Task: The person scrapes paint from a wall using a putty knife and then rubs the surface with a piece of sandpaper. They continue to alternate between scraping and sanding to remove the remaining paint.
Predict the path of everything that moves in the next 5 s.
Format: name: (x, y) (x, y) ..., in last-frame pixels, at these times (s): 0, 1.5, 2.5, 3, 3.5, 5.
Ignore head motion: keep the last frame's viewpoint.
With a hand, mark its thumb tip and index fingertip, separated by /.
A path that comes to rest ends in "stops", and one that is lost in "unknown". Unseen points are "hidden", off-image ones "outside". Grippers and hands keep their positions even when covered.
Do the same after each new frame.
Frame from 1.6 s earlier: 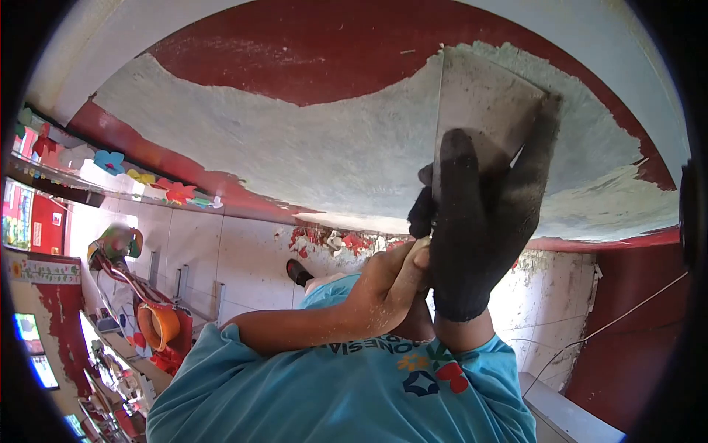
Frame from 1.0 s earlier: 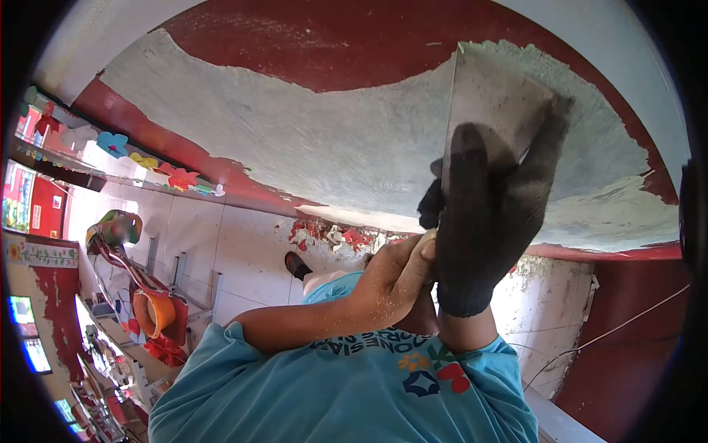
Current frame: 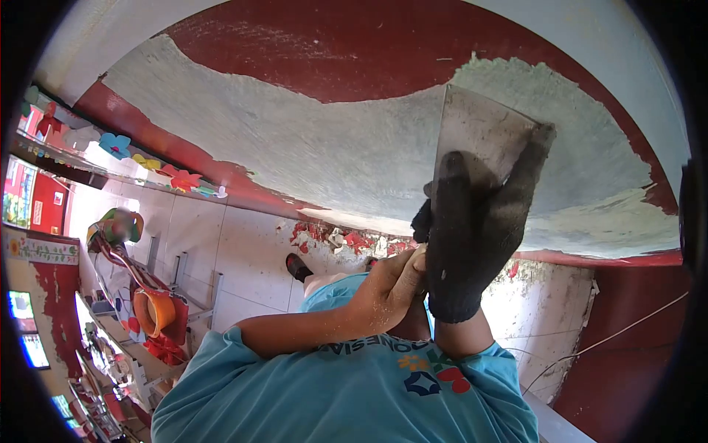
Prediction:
metal putty knife with wooden handle: (473, 161) (467, 158) (465, 154) (459, 156) (453, 165) (453, 147)
left hand: (422, 259)/(443, 257) (418, 255)/(438, 245) (417, 256)/(438, 246) (415, 250)/(432, 247) (413, 259)/(435, 248) (408, 253)/(425, 260)

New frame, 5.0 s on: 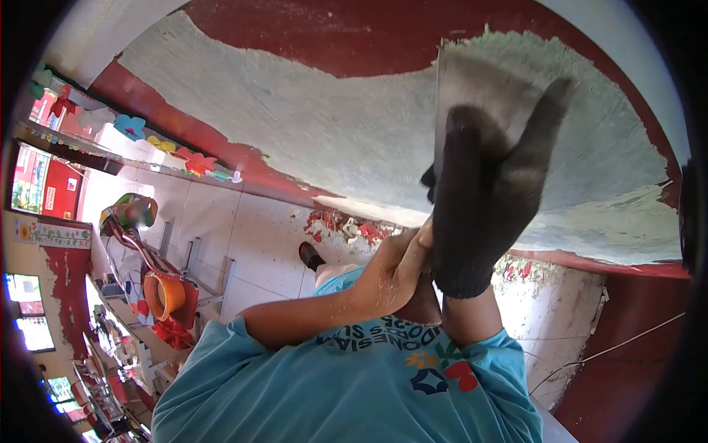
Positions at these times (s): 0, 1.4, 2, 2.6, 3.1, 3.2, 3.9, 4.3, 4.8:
metal putty knife with wooden handle: (470, 127) (438, 176) (387, 200) (379, 238) (374, 241) (374, 241) (388, 230) (452, 181) (456, 174)
reddish-brown sandpaper piece: (420, 303) (381, 289) (348, 272) (347, 276) (341, 281) (339, 282) (330, 273) (392, 214) (412, 207)
left hand: (422, 237)/(439, 247) (387, 223)/(414, 233) (373, 221)/(379, 212) (350, 215)/(361, 201) (350, 236)/(358, 233) (351, 236)/(357, 240) (341, 266)/(344, 260) (406, 175)/(405, 189) (445, 146)/(424, 181)
right hand: (466, 120)/(554, 90) (413, 215)/(400, 197) (383, 228)/(369, 233) (376, 253)/(362, 264) (372, 274)/(361, 284) (375, 273)/(365, 285) (385, 288)/(380, 281) (448, 246)/(414, 251) (430, 272)/(431, 205)

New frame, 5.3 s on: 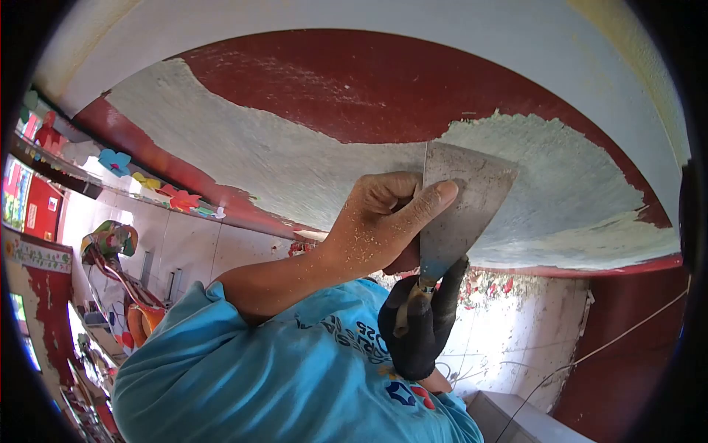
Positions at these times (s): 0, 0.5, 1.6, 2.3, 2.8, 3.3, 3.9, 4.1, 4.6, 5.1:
metal putty knife with wooden handle: (451, 224) (455, 220) (457, 222) (472, 219) (455, 225) (468, 215) (445, 226) (448, 222) (436, 225) (433, 221)
reddish-brown sandpaper piece: (404, 256) (410, 250) (412, 254) (425, 267) (409, 269) (418, 262) (401, 270) (404, 264) (397, 269) (390, 266)
left hand: (443, 199)/(442, 221) (449, 188)/(439, 226) (461, 178)/(460, 216) (472, 191)/(438, 237) (453, 201)/(430, 241) (458, 191)/(427, 238) (439, 204)/(422, 242) (442, 191)/(423, 234) (435, 204)/(427, 224) (428, 194)/(407, 237)
right hand: (420, 299)/(443, 251) (431, 291)/(451, 247) (421, 285)/(439, 257) (424, 288)/(446, 276) (407, 293)/(441, 261) (418, 286)/(443, 268) (404, 291)/(427, 270) (414, 284)/(424, 276) (401, 290)/(427, 261) (406, 285)/(435, 249)

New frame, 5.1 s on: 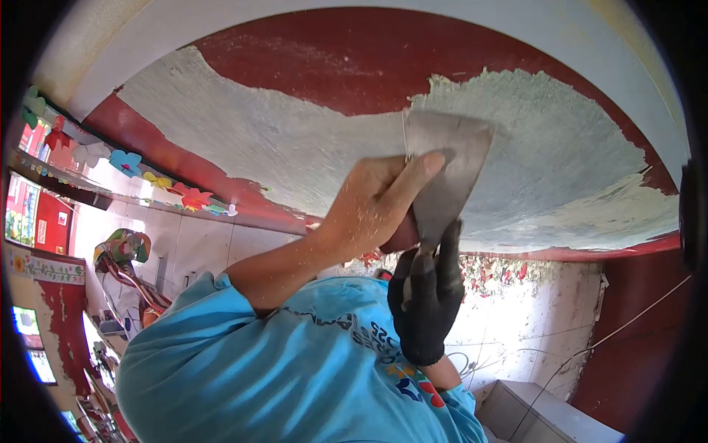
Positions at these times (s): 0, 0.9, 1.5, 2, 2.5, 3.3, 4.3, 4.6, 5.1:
metal putty knife with wooden handle: (440, 190) (430, 193) (422, 191) (425, 193) (423, 193) (415, 187) (398, 198) (399, 193) (390, 187)
reddish-brown sandpaper piece: (402, 235) (391, 236) (386, 234) (386, 238) (385, 235) (377, 231) (361, 237) (362, 236) (353, 229)
left hand: (432, 160)/(416, 207) (423, 163)/(408, 204) (413, 176)/(398, 205) (418, 177)/(402, 214) (419, 172)/(398, 209) (408, 165)/(396, 196) (398, 178)/(377, 209) (393, 174)/(378, 209) (386, 164)/(367, 201)
right hand: (419, 257)/(446, 221) (401, 261)/(415, 235) (403, 257)/(428, 220) (412, 252)/(429, 218) (405, 250)/(430, 215) (401, 250)/(418, 214) (385, 249)/(402, 215) (383, 251)/(393, 217) (378, 245)/(392, 211)

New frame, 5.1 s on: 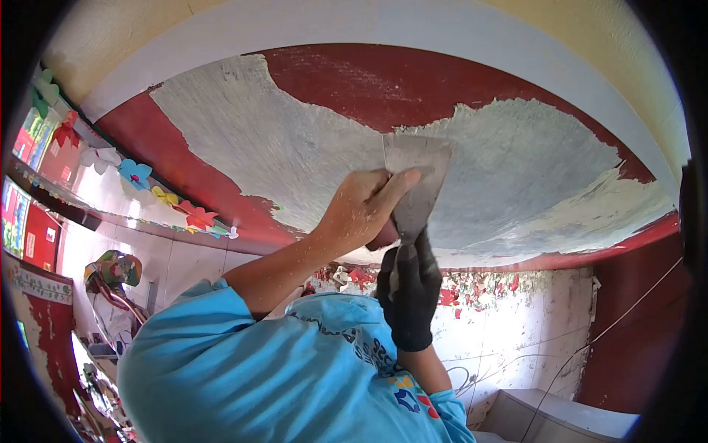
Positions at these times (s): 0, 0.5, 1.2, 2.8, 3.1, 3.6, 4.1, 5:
metal putty knife with wooden handle: (413, 197) (423, 193) (409, 198) (399, 196) (399, 199) (390, 197) (387, 210) (513, 172)
reddish-brown sandpaper piece: (383, 235) (393, 235) (377, 236) (363, 230) (363, 233) (355, 227) (358, 241) (336, 276)
left hand: (412, 176)/(392, 210) (423, 176)/(404, 209) (411, 179)/(397, 212) (400, 182)/(372, 205) (401, 184)/(376, 210) (391, 182)/(365, 206) (384, 196)/(370, 222) (351, 253)/(342, 258)
right hand: (403, 248)/(411, 220) (419, 246)/(408, 229) (397, 251)/(385, 236) (377, 244)/(381, 224) (370, 248)/(378, 233) (375, 241)/(360, 241) (383, 251)/(384, 232) (541, 224)/(539, 188)

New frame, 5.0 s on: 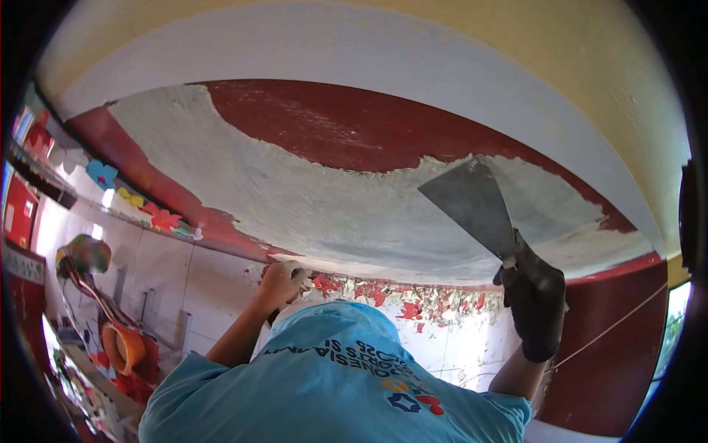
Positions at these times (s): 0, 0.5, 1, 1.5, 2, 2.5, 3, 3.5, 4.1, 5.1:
metal putty knife with wooden handle: (482, 218) (365, 206) (321, 251) (470, 236) (337, 224) (371, 246) (382, 249) (384, 236) (371, 239) (379, 286)
reddish-brown sandpaper piece: (293, 293) (285, 302) (260, 306) (303, 296) (279, 303) (288, 294) (299, 290) (330, 287) (328, 286) (294, 293)
left hand: (310, 272)/(300, 275) (291, 280)/(285, 288) (265, 284)/(264, 289) (312, 283)/(307, 283) (285, 289)/(282, 289) (289, 282)/(285, 274) (299, 291)/(300, 274) (329, 273)/(341, 266) (354, 223)/(342, 247) (333, 254)/(335, 267)
right hand: (504, 277)/(508, 239) (407, 253)/(400, 206) (360, 281)/(353, 251) (485, 283)/(482, 255) (391, 273)/(384, 235) (407, 288)/(402, 260) (407, 292)/(406, 267) (379, 296)/(388, 256) (371, 296)/(370, 260) (376, 325)/(365, 314)

